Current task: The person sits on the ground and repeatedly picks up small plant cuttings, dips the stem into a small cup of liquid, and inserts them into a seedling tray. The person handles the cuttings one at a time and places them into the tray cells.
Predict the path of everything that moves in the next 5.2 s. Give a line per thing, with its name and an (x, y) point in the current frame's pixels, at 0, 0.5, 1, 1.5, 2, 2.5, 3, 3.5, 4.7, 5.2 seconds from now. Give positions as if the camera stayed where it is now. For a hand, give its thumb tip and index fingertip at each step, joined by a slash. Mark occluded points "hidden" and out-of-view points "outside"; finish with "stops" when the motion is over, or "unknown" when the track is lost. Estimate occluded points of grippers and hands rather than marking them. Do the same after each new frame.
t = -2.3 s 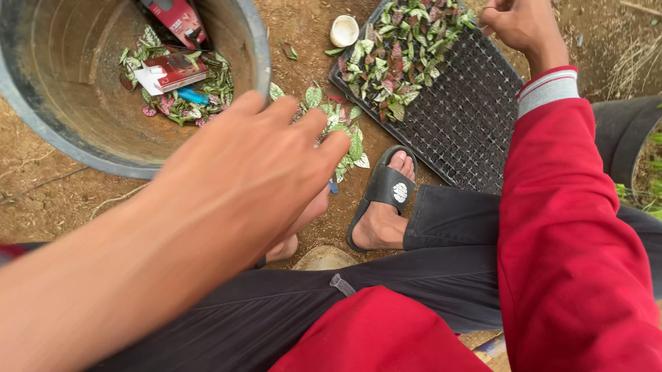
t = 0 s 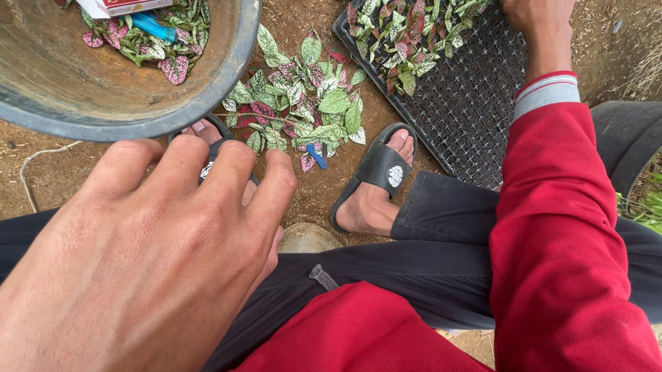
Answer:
light green leafy cutting: hidden hidden hidden hidden hidden hidden outside (306, 32) (329, 46) (340, 36)
left hand: (262, 245)/(265, 147) (257, 242)/(256, 151) (236, 227)/(234, 160) (321, 233)/(333, 193) (357, 199)/(369, 167) (341, 219)/(342, 163) outside (286, 56)/(272, 29) (313, 53)/(298, 43) (319, 41)/(304, 36)

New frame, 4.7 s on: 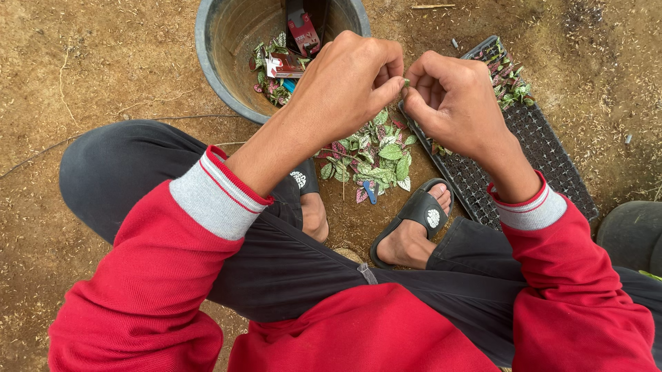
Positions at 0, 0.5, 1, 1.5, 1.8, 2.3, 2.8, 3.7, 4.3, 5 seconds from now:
light green leafy cutting: (404, 85) (413, 75) (422, 59) (468, 31) (454, 59) (442, 85) (438, 88) (538, 104) (533, 109) (531, 106)
left hand: (397, 82)/(390, 78) (403, 73)/(396, 71) (416, 55)/(405, 56) (461, 28)/(450, 16) (466, 83)/(466, 69) (436, 207)/(444, 197) (437, 208)/(439, 189) (424, 199)/(428, 186) (413, 198)/(419, 181) (411, 205)/(420, 176)
right hand: (407, 91)/(415, 90) (404, 81)/(401, 66) (419, 65)/(419, 57) (474, 34)/(470, 35) (464, 62)/(468, 65) (437, 83)/(439, 82) (437, 86)/(436, 83) (548, 94)/(551, 97) (533, 112)/(539, 114) (531, 113)/(536, 115)

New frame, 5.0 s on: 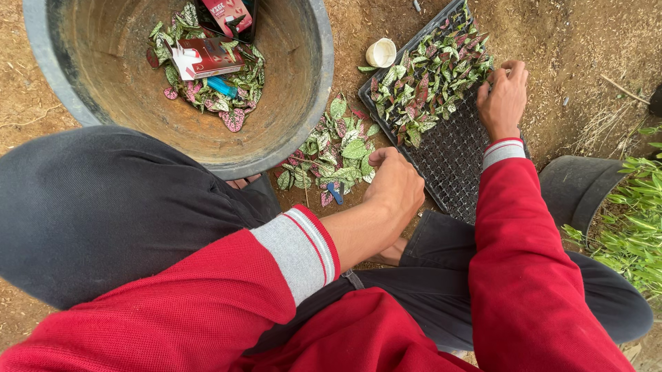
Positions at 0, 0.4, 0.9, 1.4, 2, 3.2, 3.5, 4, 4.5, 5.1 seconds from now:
left hand: (384, 214)/(390, 179) (384, 215)/(389, 180) (407, 153)/(407, 147) outside outside outside outside (250, 42)/(223, 18) (232, 45)/(234, 38) (246, 60)/(240, 40)
right hand: (486, 79)/(491, 81) (484, 79)/(486, 80) (482, 86)/(490, 76) (464, 92)/(473, 85) (391, 98)/(400, 88) (391, 99)/(397, 94) (389, 100)/(395, 94) (375, 102)/(383, 92) (364, 106)/(370, 95) (363, 108)/(365, 97)

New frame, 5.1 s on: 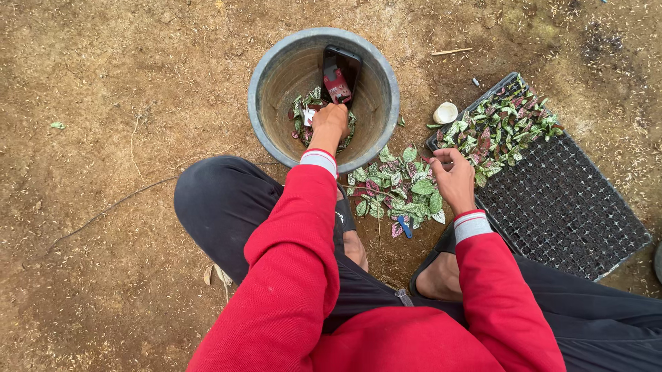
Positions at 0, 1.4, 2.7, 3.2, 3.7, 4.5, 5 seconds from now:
thin-stemmed green cutting: hidden hidden (453, 116) (453, 115) (456, 123) (458, 124) (479, 123)
left hand: (345, 126)/(343, 115) (397, 89)/(394, 99) (448, 120)/(441, 127) (449, 118)/(441, 124) (450, 124)/(436, 129) (453, 122)/(439, 129) (454, 106)/(442, 118)
right hand: (430, 153)/(433, 147) (419, 135)/(422, 124) (461, 128)/(456, 121) (465, 129)/(471, 112) (450, 137)/(463, 118) (457, 130)/(462, 124) (484, 124)/(484, 121)

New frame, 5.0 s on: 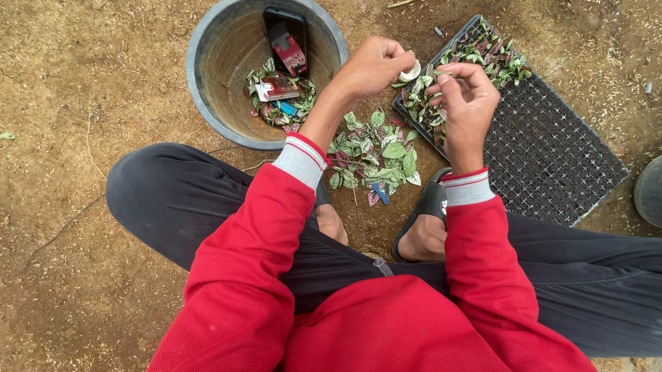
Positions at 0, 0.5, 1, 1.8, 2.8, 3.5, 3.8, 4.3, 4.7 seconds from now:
small white cup: (411, 71) (409, 69) (405, 71) (428, 153) (430, 161) stops
thin-stemmed green cutting: (439, 74) (487, 73) (515, 73) hidden hidden hidden hidden hidden hidden
green veined-leaf cutting: (405, 54) (391, 60) hidden hidden hidden hidden hidden hidden hidden
left hand: (413, 59)/(402, 75) (408, 59)/(400, 69) (401, 66)/(387, 68) (425, 148)/(410, 143) (425, 130)/(409, 137) (420, 131)/(406, 138) (430, 123)/(413, 131) unknown
right hand: (443, 75)/(444, 72) (495, 72)/(494, 72) (526, 75)/(521, 75) (530, 106)/(524, 108) (433, 162)/(435, 159) (432, 164)/(433, 157) (433, 163)/(433, 155) (430, 158)/(431, 152) (469, 129)/(469, 130)

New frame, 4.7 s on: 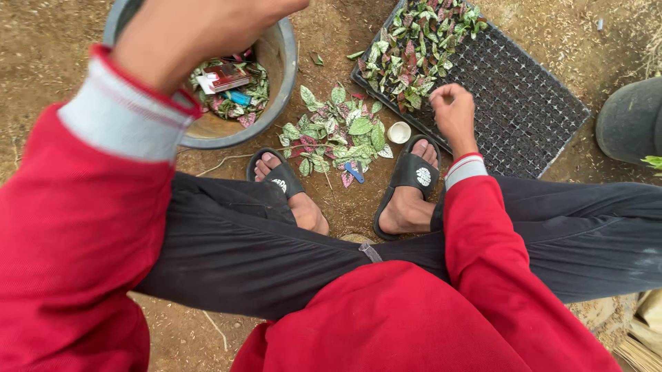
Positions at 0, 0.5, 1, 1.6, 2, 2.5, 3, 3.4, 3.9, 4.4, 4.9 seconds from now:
green veined-leaf cutting: hidden (308, 62) hidden hidden hidden hidden (363, 74) (376, 45) (376, 53) (382, 51) (387, 67)
right hand: (433, 92)/(433, 93) (477, 48)/(485, 45) (477, 42)/(482, 37) (477, 44)/(480, 41) (477, 42)/(478, 41) (474, 43)/(475, 35) (468, 38)/(477, 22) (402, 51)/(391, 44) (385, 65)/(388, 54) (394, 57)/(398, 49) (385, 88)/(387, 42)

